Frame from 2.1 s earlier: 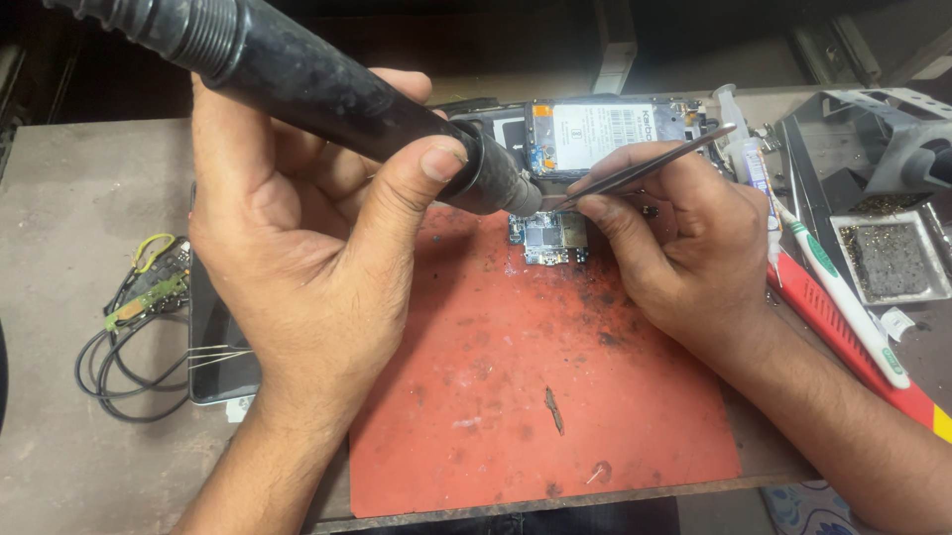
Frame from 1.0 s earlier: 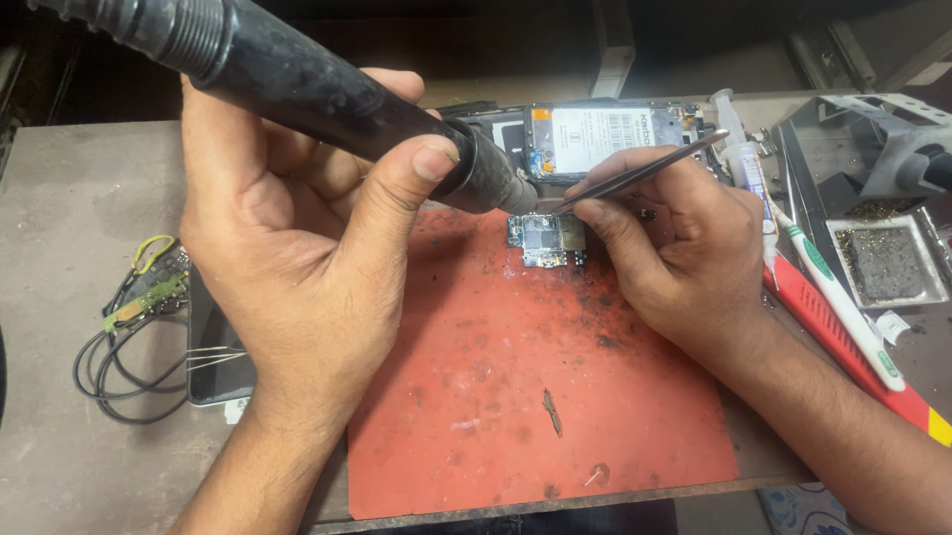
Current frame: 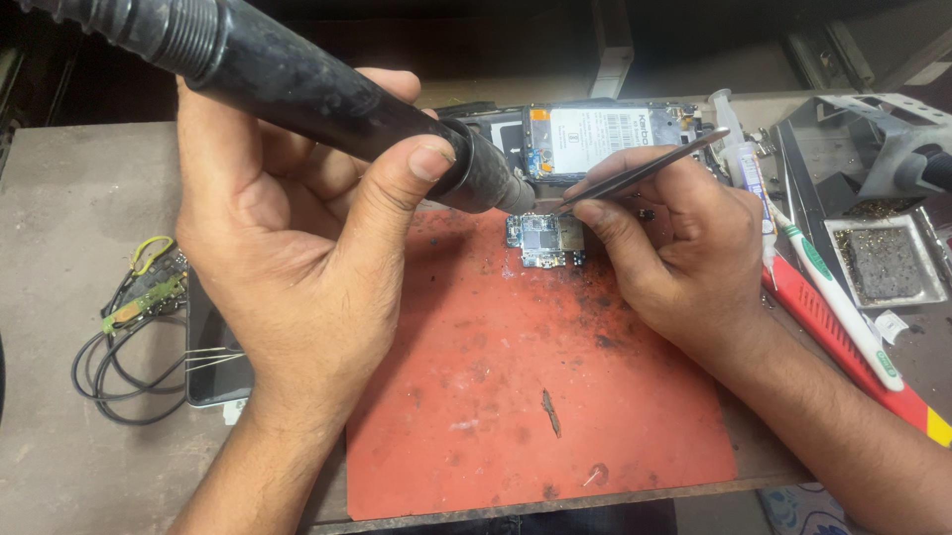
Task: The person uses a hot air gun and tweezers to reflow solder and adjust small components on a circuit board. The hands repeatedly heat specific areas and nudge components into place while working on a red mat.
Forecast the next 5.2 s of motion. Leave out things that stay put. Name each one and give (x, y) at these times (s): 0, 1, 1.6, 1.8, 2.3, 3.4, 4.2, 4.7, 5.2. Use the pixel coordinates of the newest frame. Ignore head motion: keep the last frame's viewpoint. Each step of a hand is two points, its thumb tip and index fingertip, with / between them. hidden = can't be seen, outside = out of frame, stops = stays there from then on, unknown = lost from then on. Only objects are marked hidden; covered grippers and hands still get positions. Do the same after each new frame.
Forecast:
black hot air gun: (327, 100) (333, 104) (333, 103) (332, 104) (333, 103) (331, 103) (341, 106) (340, 106) (308, 97)
left hand: (426, 131)/(308, 42) (433, 140)/(299, 26) (427, 140)/(297, 29) (430, 142)/(304, 25) (430, 139)/(301, 23) (427, 138)/(309, 34) (436, 145)/(318, 38) (438, 140)/(311, 26) (414, 136)/(274, 39)

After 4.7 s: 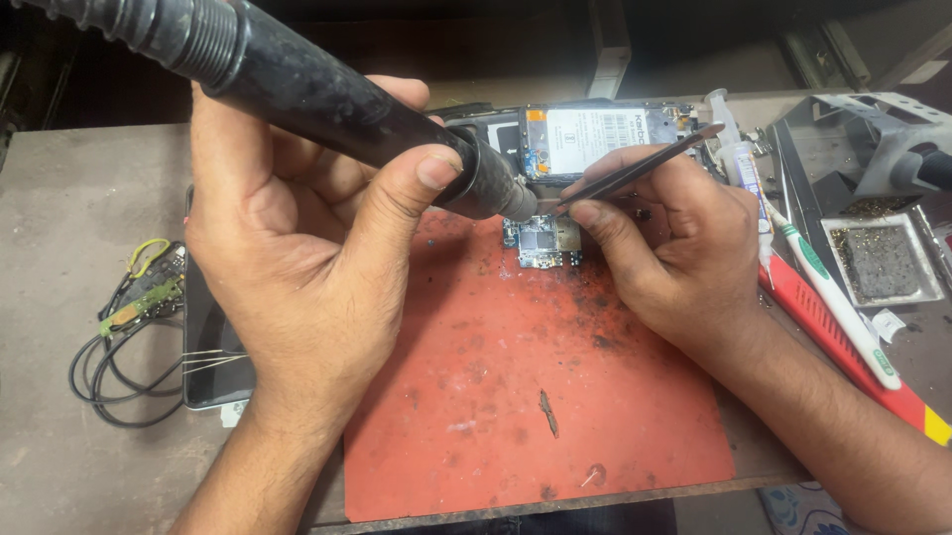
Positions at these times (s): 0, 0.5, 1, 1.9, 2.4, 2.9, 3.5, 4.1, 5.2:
black hot air gun: (336, 107) (304, 98) (262, 92) (268, 99) (276, 99) (279, 100) (279, 100) (305, 108) (317, 111)
metal tweezers: (632, 171) (631, 172) (637, 171) (643, 164) (640, 169) (639, 170) (636, 173) (636, 173) (676, 167)
left hand: (434, 141)/(307, 27) (410, 137)/(270, 40) (374, 167)/(237, 80) (387, 142)/(248, 78) (391, 150)/(264, 85) (393, 149)/(261, 81) (395, 149)/(267, 85) (422, 149)/(290, 74) (427, 148)/(299, 85)
right hand: (580, 197)/(587, 178) (578, 200)/(585, 180) (582, 199)/(589, 179) (584, 194)/(600, 175) (592, 194)/(600, 178) (589, 194)/(597, 178) (589, 196)/(596, 172) (589, 193)/(600, 168) (616, 194)/(630, 171)

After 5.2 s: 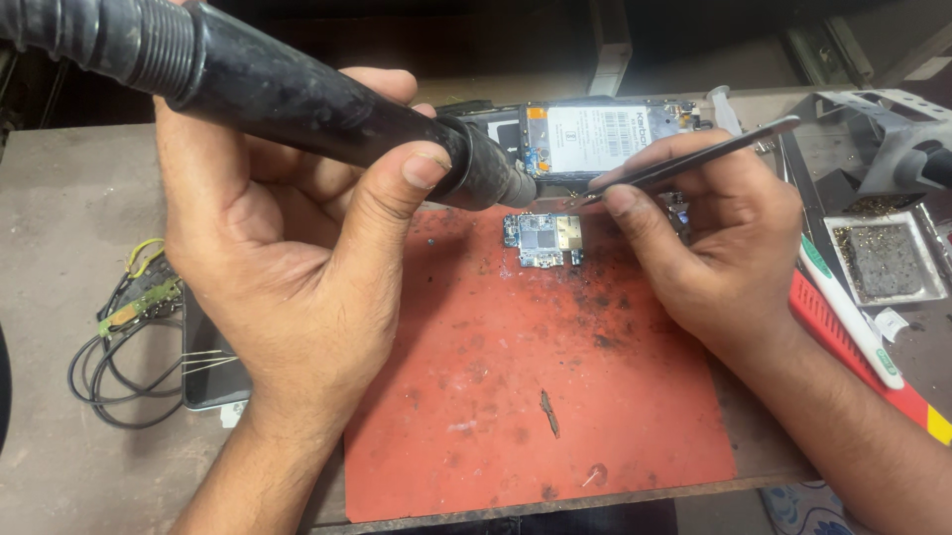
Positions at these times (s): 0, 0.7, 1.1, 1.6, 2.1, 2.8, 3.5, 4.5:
metal tweezers: (681, 163) (678, 158) (674, 172) (674, 169) (667, 175) stops
left hand: (428, 145)/(297, 80) (428, 143)/(298, 80) (426, 144)/(298, 55) (428, 140)/(298, 49) (422, 140)/(293, 46) (428, 140)/(292, 59) (423, 143)/(293, 85) (430, 139)/(241, 10)
right hand: (620, 191)/(635, 167) (612, 189)/(622, 166) (613, 195)/(626, 173) stops

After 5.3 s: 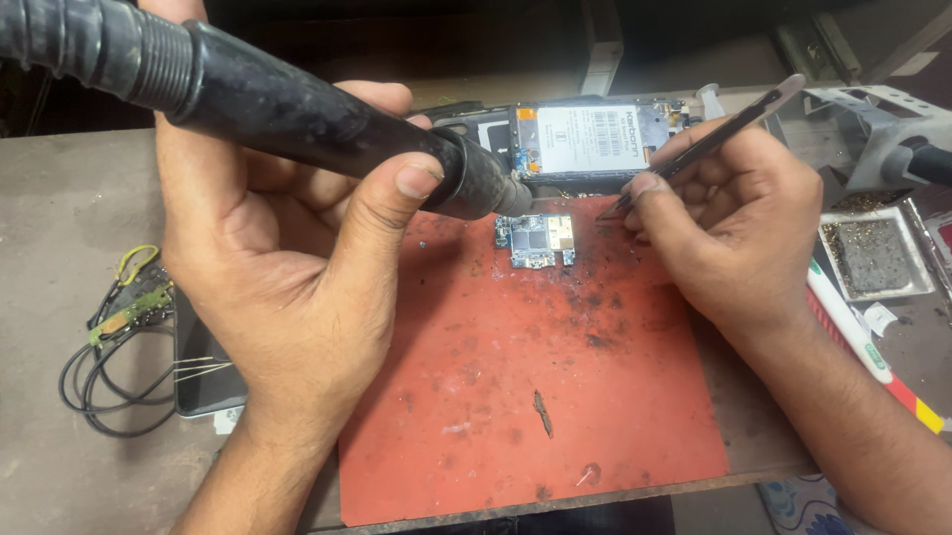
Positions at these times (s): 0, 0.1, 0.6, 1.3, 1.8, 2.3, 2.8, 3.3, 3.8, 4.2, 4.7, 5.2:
metal tweezers: (702, 146) (704, 145) (740, 128) (759, 123) (716, 131) (709, 136) (715, 130) (724, 131) (717, 134) (720, 134) (718, 146) (714, 150)
left hand: (421, 154)/(219, 22) (420, 148)/(232, 30) (420, 146)/(214, 10) (420, 148)/(244, 42) (418, 136)/(237, 5) (416, 152)/(234, 27) (410, 149)/(242, 31) (413, 149)/(249, 34) (413, 149)/(234, 24) (418, 148)/(207, 10) (418, 151)/(225, 19) (421, 155)/(208, 11)
right hand: (649, 176)/(658, 160) (650, 175)/(659, 158) (681, 150)/(701, 146) (709, 142)/(712, 131) (666, 164)/(680, 132) (659, 167)/(671, 141) (665, 168)/(673, 132) (669, 168)/(678, 141) (666, 171)/(674, 147) (665, 169)/(677, 140) (670, 182)/(684, 146) (663, 180)/(673, 146)

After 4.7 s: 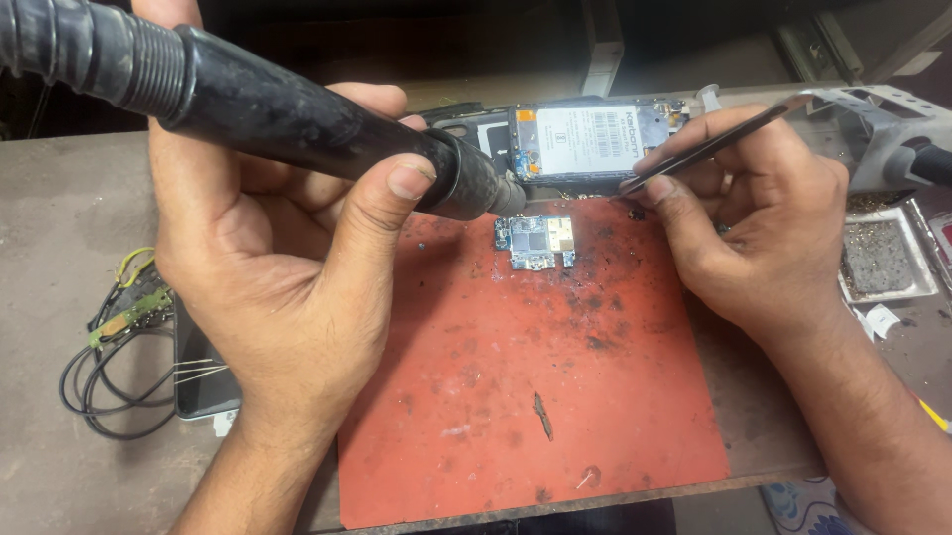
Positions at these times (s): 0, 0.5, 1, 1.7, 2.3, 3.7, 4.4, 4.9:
black hot air gun: (305, 119) (306, 119) (308, 121) (305, 118) (308, 120) (266, 109) (281, 113) (285, 115)
left hand: (410, 153)/(215, 22) (413, 157)/(197, 14) (403, 152)/(190, 16) (410, 151)/(198, 15) (403, 157)/(204, 24) (380, 141)/(195, 29) (387, 150)/(212, 35) (390, 150)/(222, 39)
right hand: (667, 181)/(680, 145) (659, 179)/(670, 145) (658, 175)/(666, 149) (662, 182)/(671, 155) (655, 181)/(662, 151) (658, 169)/(679, 146) (658, 183)/(681, 160) (650, 173)/(669, 150)

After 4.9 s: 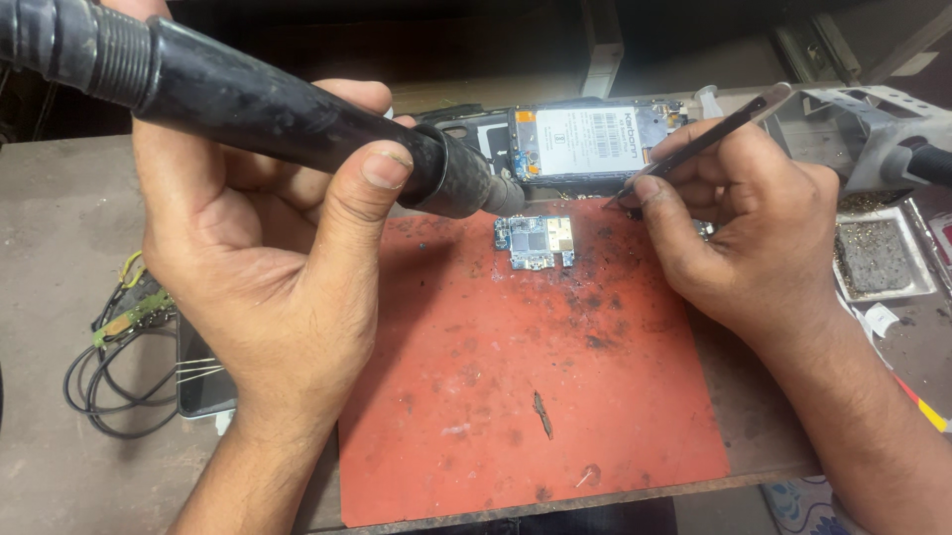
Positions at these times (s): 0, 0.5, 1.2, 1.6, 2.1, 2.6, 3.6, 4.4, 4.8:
black hot air gun: (281, 116) (290, 124) (315, 126) (316, 127) (319, 126) (317, 125) (299, 120) (288, 116) (288, 116)
metal tweezers: (698, 146) (694, 148) (620, 174) (613, 177) (613, 177) (613, 177) (655, 179) (651, 197) (646, 196)
left hand: (385, 150)/(218, 41) (392, 160)/(211, 36) (407, 158)/(294, 87) (407, 159)/(303, 93) (410, 161)/(308, 100) (406, 156)/(304, 93) (399, 152)/(285, 88) (386, 149)/(282, 96) (398, 151)/(282, 95)
right hand: (646, 173)/(665, 150) (642, 177)/(658, 145) (580, 196)/(591, 159) (573, 200)/(584, 164) (576, 202)/(580, 172) (573, 201)/(580, 171) (601, 198)/(620, 178) (596, 220)/(605, 202) (589, 215)/(594, 199)

